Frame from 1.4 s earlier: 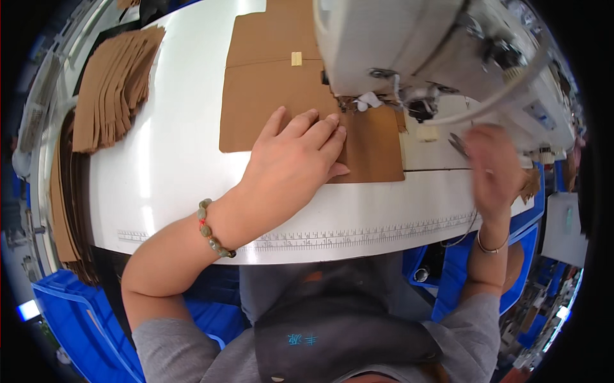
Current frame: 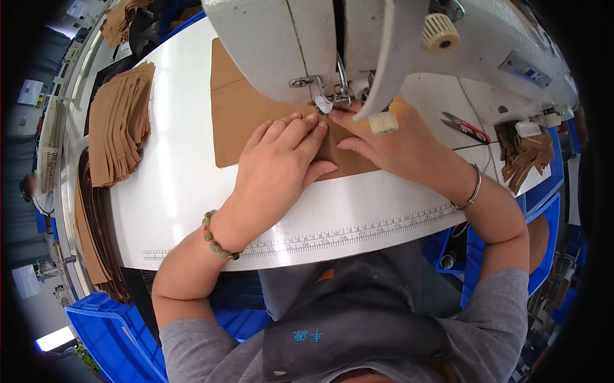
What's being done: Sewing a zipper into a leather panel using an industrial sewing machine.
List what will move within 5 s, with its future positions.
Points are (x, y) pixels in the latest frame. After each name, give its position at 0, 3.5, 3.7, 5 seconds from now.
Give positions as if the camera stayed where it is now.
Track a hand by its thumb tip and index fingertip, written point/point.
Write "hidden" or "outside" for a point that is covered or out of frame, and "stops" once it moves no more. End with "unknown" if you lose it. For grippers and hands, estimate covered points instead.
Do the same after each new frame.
brown leather panel with gold zipper: (302, 101) (381, 115) (383, 111) (408, 118)
left hand: (326, 168)/(322, 123) (327, 168)/(322, 143) (327, 164)/(327, 139) (362, 166)/(390, 124)

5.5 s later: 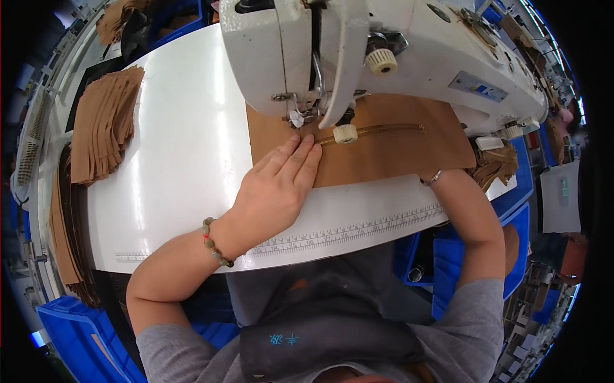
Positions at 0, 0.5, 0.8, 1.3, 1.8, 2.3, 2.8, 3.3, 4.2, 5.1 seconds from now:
brown leather panel with gold zipper: (363, 132) (345, 125) (333, 124) (330, 131) (326, 126) (322, 121) (318, 120) (316, 123) (318, 123) (328, 120)
left hand: (293, 175)/(314, 146) (284, 168)/(297, 141) (270, 154)/(283, 145) (275, 176)/(291, 150) (276, 170)/(295, 139) (281, 163)/(299, 134) (291, 161)/(302, 135) (295, 160)/(303, 136) (297, 160)/(304, 137) (287, 163)/(301, 133)
right hand: (363, 135)/(361, 118) (419, 216)/(414, 190) (352, 161)/(350, 136) (341, 176)/(320, 148) (343, 170)/(321, 135) (339, 170)/(324, 128) unknown

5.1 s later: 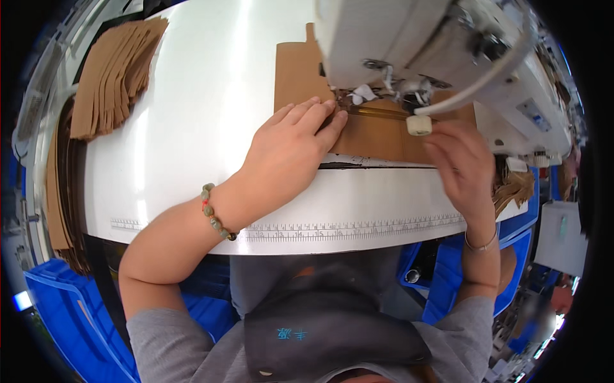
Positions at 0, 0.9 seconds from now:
left hand: (322, 142)/(343, 113) (326, 149)/(331, 118)
right hand: (433, 148)/(437, 145) (350, 139)/(360, 132)

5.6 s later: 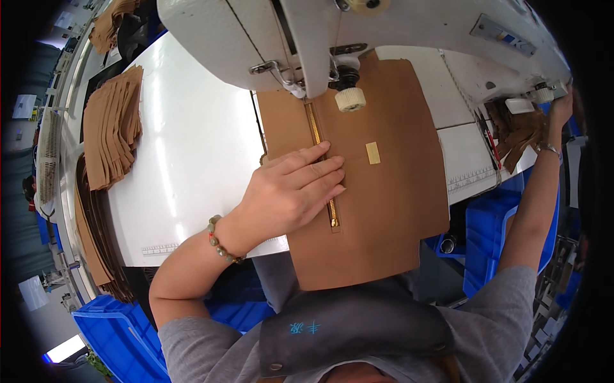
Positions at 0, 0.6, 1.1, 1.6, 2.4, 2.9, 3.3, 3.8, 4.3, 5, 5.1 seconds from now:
left hand: (333, 187)/(337, 177) (300, 151)/(301, 121) (294, 147)/(292, 114) (316, 164)/(301, 116) (319, 166)/(303, 117) (318, 162)/(302, 113) (317, 158)/(298, 112) (313, 151)/(301, 109) (267, 209)/(264, 197) (314, 227)/(318, 213) (313, 225)/(317, 214)

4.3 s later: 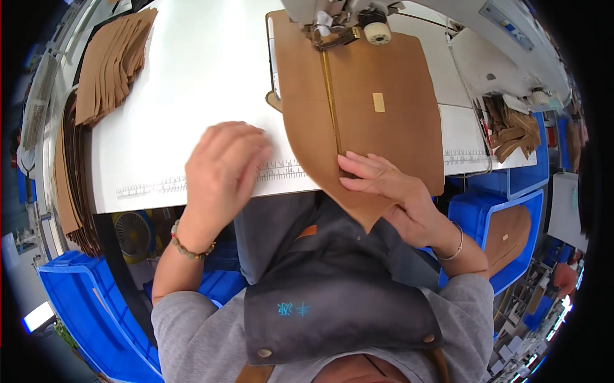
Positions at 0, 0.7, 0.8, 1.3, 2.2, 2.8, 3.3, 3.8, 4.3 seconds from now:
brown leather panel with gold zipper: (357, 105) (356, 107) (356, 107) (356, 107) (370, 104) (372, 102) (371, 104) (354, 110) (352, 109)
left hand: (264, 149)/(264, 133) (310, 175)/(317, 159) (308, 173)/(316, 158) (305, 177)/(317, 157) (328, 190)/(325, 178) (331, 196)/(325, 189) (326, 199)/(326, 185) (316, 219)/(330, 195) (269, 156)/(281, 135)
right hand: (371, 207)/(344, 180) (377, 202)/(348, 180) (378, 202)/(348, 180) (381, 201)/(349, 179) (442, 156)/(425, 157) (420, 135)/(406, 131) (428, 77)/(424, 64) (340, 197)/(325, 163) (333, 204)/(327, 165)

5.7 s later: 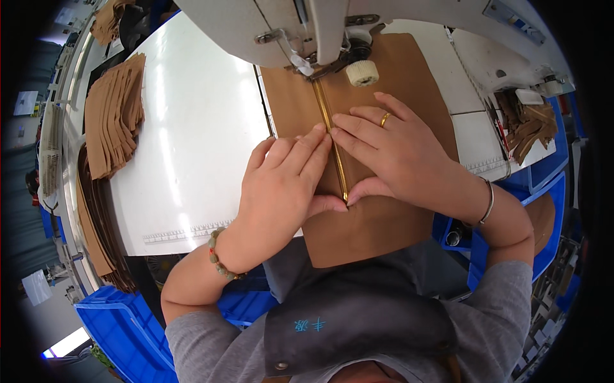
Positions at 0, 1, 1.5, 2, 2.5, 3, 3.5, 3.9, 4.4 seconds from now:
brown leather panel with gold zipper: (353, 136) (346, 96) (345, 89) (344, 86) (346, 86) (345, 74) (341, 66) (341, 63) (338, 60)
left hand: (334, 206)/(325, 138) (326, 154)/(310, 91) (324, 148)/(310, 88) (319, 147)/(305, 103) (326, 178)/(319, 128) (323, 155)/(314, 106) (321, 136)/(310, 96) stops
right hand: (354, 194)/(342, 132) (339, 146)/(332, 96) (339, 142)/(332, 95) (342, 148)/(335, 105) (348, 166)/(338, 127) (344, 146)/(331, 107) (338, 129)/(332, 94) (340, 130)/(332, 94) (343, 116)/(333, 90)

